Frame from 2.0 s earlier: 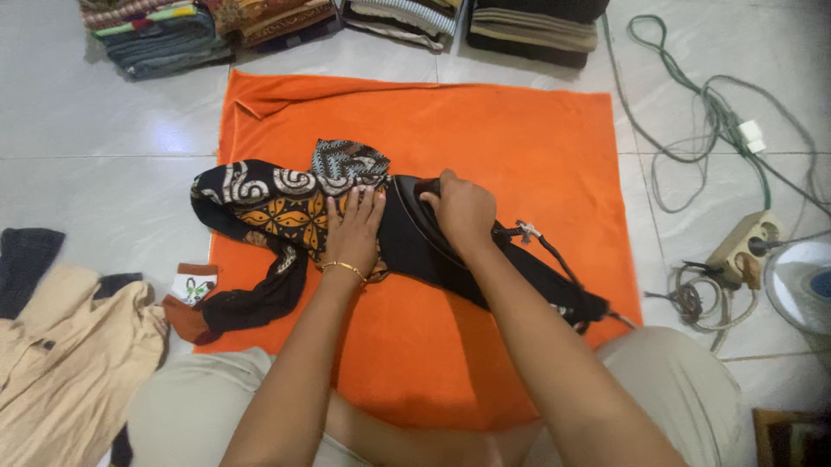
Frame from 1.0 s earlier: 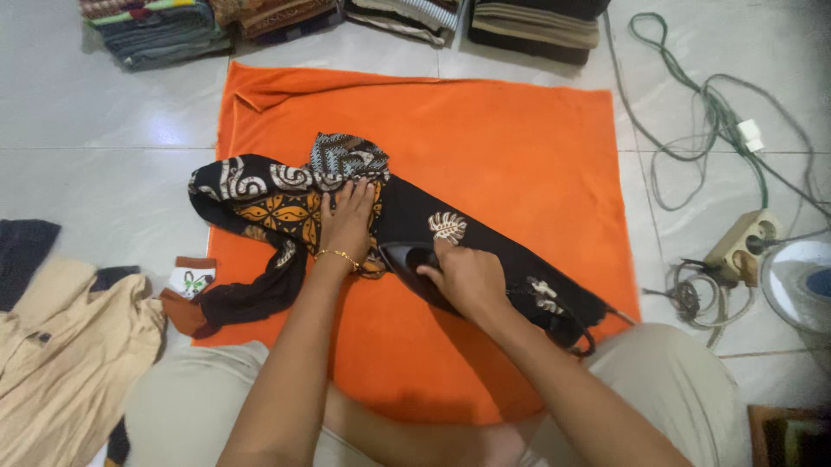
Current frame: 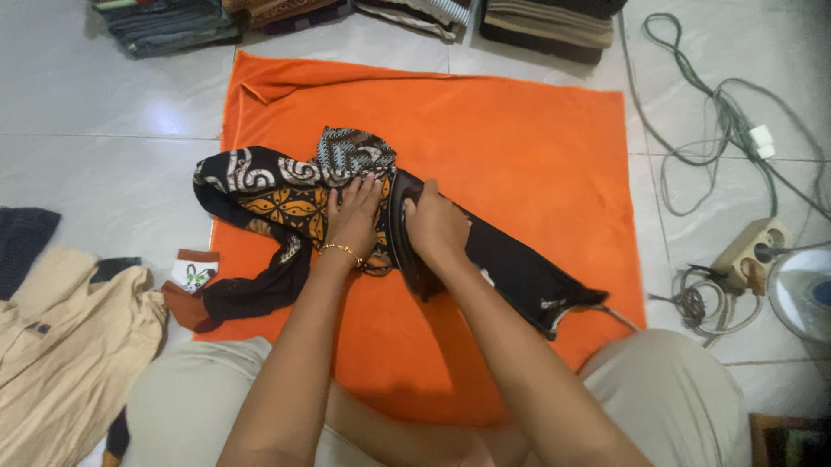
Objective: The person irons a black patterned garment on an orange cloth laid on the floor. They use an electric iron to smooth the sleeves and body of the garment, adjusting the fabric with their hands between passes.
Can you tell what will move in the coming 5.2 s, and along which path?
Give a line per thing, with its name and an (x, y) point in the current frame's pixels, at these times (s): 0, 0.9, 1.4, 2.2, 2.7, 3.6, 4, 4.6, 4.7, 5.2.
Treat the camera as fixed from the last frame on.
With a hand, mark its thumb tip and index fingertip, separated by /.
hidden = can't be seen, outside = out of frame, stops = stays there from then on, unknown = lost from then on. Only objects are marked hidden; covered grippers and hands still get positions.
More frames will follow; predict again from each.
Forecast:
black electric iron: (418, 233) (518, 286) (536, 270) (525, 309) (471, 291) (435, 250) (452, 232) (561, 247) (561, 249) (495, 274)
black and orange batik shirt: (343, 221) (349, 218) (355, 223) (349, 227) (345, 225) (347, 224) (348, 222) (328, 212) (310, 200) (325, 211)
left hand: (363, 225)/(379, 181) (363, 219)/(377, 182) (416, 266)/(426, 259) (367, 258)/(374, 266) (354, 257)/(354, 267) (361, 254)/(364, 268) (363, 250)/(368, 264) (315, 221)/(299, 227) (275, 206)/(255, 206) (452, 305)/(442, 306)
right hand: (408, 201)/(428, 196) (507, 285)/(532, 269) (519, 252)/(544, 242) (514, 308)/(527, 283) (457, 294)/(479, 271) (424, 249)/(441, 224) (435, 211)/(461, 201) (555, 223)/(579, 228) (556, 227)/(583, 231) (479, 255)/(503, 246)

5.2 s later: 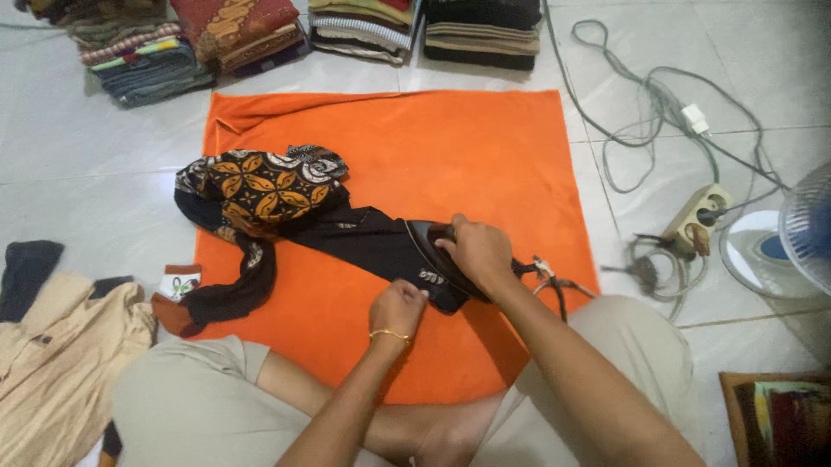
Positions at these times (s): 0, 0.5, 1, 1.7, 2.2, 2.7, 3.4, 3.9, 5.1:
black electric iron: (449, 256) (455, 272) (479, 267) (513, 210) (545, 206) (542, 198) (542, 198) (542, 198) (627, 196)
black and orange batik shirt: (292, 214) (291, 214) (295, 215) (300, 222) (304, 226) (309, 235) (312, 221) (267, 207) (343, 235)
left hand: (423, 295)/(414, 297) (446, 304)/(438, 307) (427, 299)/(423, 286) (446, 314)/(442, 296) (468, 310)/(460, 311) (383, 228)/(388, 219) (270, 191)/(276, 177) (304, 208)/(287, 195) (635, 234)/(615, 230)
right hand: (437, 242)/(459, 233) (443, 262)/(468, 252) (465, 253)/(490, 246) (524, 211)/(546, 214) (550, 223)/(553, 223) (528, 250)/(542, 250) (381, 217)/(387, 204) (313, 238)/(314, 232) (611, 217)/(613, 230)

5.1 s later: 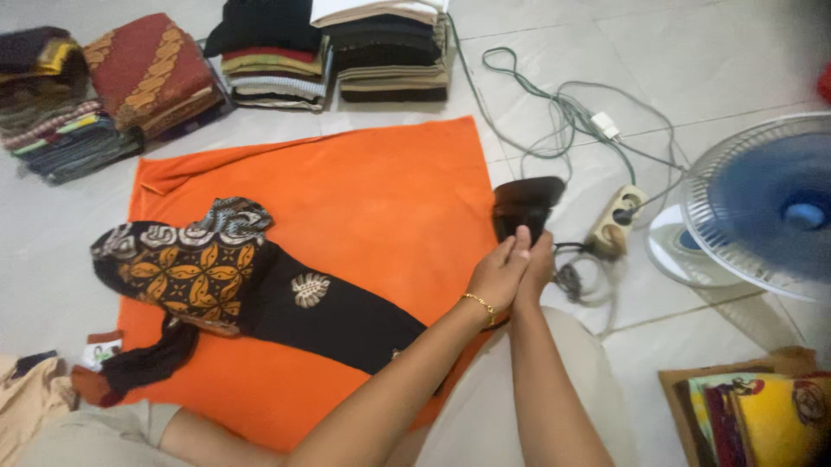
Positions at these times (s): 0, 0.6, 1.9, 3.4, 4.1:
black electric iron: (525, 210) (562, 217) (552, 210) stops
black and orange batik shirt: (236, 288) (236, 288) (159, 287) (219, 262) (297, 287)
left hand: (525, 247)/(518, 244) (402, 258)/(397, 250) (121, 325)/(121, 312) (125, 298)/(117, 257) (268, 292)/(239, 259)
right hand: (522, 231)/(529, 243) (549, 240)/(583, 242) (226, 269)/(204, 288) (367, 190)/(364, 194) (356, 269)/(379, 257)

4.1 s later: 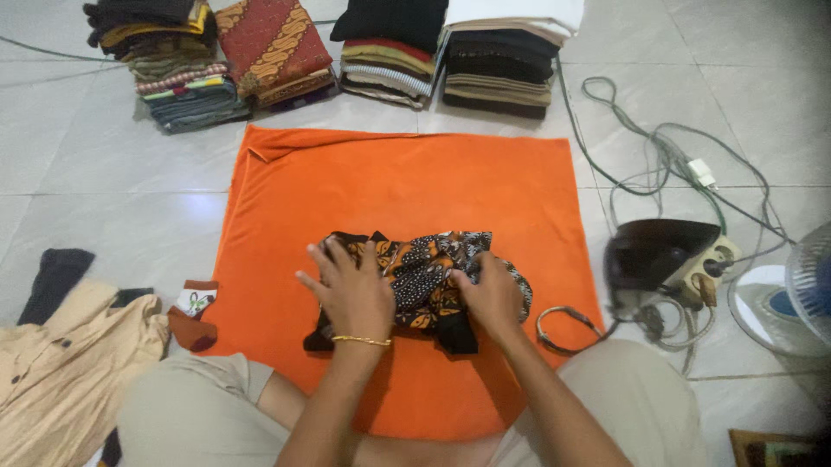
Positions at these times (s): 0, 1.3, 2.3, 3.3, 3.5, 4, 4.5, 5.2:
black and orange batik shirt: (415, 283) (404, 306) (422, 324) (416, 314) (417, 316) (409, 322) (425, 314) (457, 295)
left hand: (383, 281)/(363, 244) (410, 297)/(420, 280) (442, 319)/(452, 266) (405, 299)/(434, 300) (404, 294)/(432, 290) (387, 299)/(423, 291) (385, 318)/(394, 306) (408, 361)/(408, 372)
right hand: (457, 273)/(478, 265) (464, 316)/(460, 292) (486, 291)/(483, 291) (455, 310)/(448, 296) (470, 293)/(452, 282) (466, 308)/(448, 306) (526, 282)/(519, 275) (562, 287)/(563, 258)

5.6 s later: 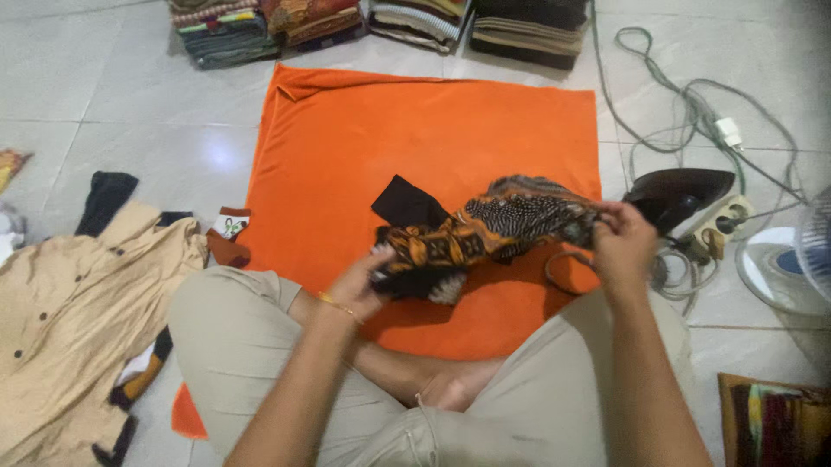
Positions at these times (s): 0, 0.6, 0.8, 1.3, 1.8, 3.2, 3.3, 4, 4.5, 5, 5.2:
black and orange batik shirt: (474, 236) (431, 11) (426, 2) (419, 207) (425, 223) (409, 248) (409, 249) (415, 244) (416, 243) (421, 227) (413, 209)
right hand: (597, 223)/(599, 204) outside (616, 26)/(605, 18) (525, 273)/(524, 271) (501, 156)/(497, 155) (460, 216)/(465, 231) (453, 227)/(451, 220) (563, 201)/(563, 193) (512, 208)/(514, 212) (544, 202)/(548, 202) (577, 169)/(584, 153)

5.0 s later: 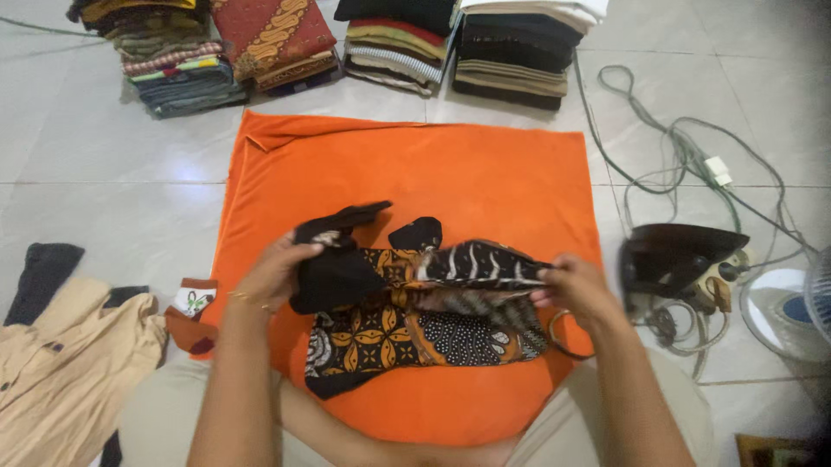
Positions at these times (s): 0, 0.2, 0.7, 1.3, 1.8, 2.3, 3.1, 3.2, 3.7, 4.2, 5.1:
black and orange batik shirt: (413, 301) (405, 293) (395, 244) (386, 251) (394, 211) (391, 234) (392, 257) (394, 257) (394, 256) (397, 266) (391, 265)
left hand: (317, 250)/(323, 233) (284, 222)/(292, 203) (314, 165)/(300, 144) (334, 332)/(325, 339) (344, 253)/(352, 252) (287, 252)/(319, 259) (270, 269)/(249, 259) (277, 267)/(253, 247) (416, 377)/(429, 369) (412, 393)/(413, 387) (259, 271)/(260, 264)
right hand: (545, 271)/(548, 269) (582, 243)/(588, 224) (519, 188)/(527, 157) (501, 277)/(495, 283) (441, 281)/(443, 293) (450, 346)/(468, 345) (526, 314)/(518, 298) (516, 310)/(511, 291) (484, 329)/(474, 312) (518, 311)/(531, 307) (498, 235)/(509, 232)

